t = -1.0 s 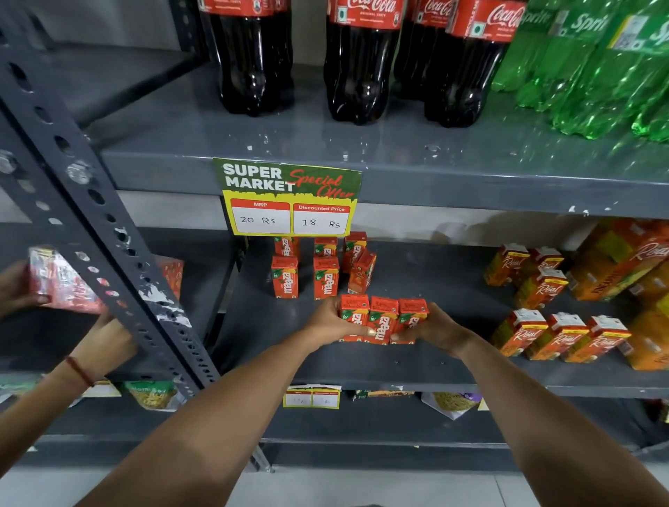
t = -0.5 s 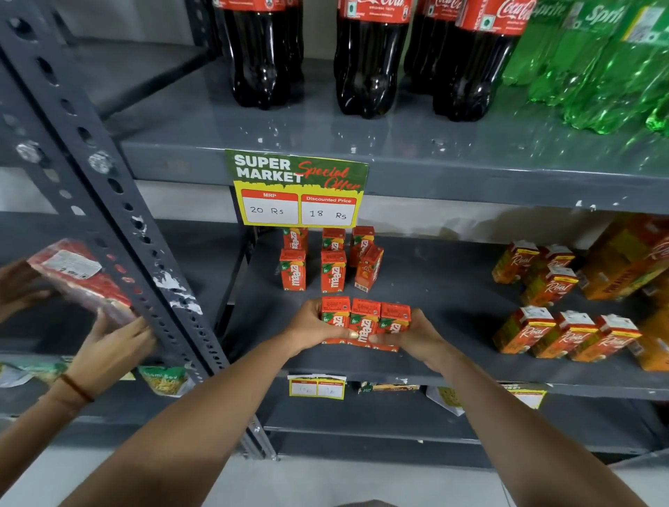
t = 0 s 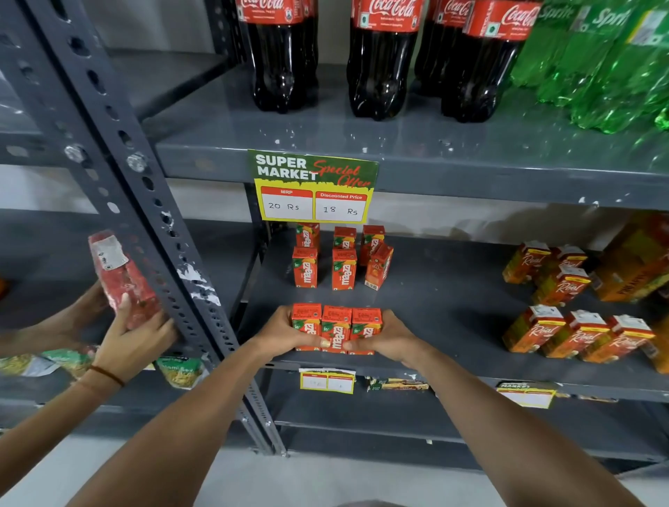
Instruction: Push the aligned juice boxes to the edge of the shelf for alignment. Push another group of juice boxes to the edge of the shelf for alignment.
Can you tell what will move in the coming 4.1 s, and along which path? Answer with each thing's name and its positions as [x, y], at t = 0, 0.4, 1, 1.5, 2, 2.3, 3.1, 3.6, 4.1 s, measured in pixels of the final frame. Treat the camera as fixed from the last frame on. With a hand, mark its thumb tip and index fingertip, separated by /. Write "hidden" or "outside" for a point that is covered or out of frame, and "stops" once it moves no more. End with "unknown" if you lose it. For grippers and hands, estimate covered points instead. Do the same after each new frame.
three small orange Real juice boxes: [576, 333] [576, 333] [576, 333] [576, 333] [576, 333] [574, 334] [570, 342] [574, 353] [574, 352]
left hand: [327, 347]/[322, 327] [322, 352]/[320, 331] [319, 354]/[316, 329] [335, 307]/[336, 285] [505, 328]/[496, 282] [540, 356]/[514, 304] [568, 364]/[550, 339] [571, 374]/[546, 347] [568, 372]/[533, 340]
right hand: [342, 351]/[346, 328] [338, 352]/[341, 328] [337, 355]/[340, 330] [400, 359]/[392, 313] [628, 349]/[638, 302] [622, 371]/[622, 323] [591, 362]/[577, 335] [595, 371]/[583, 344] [594, 371]/[592, 344]

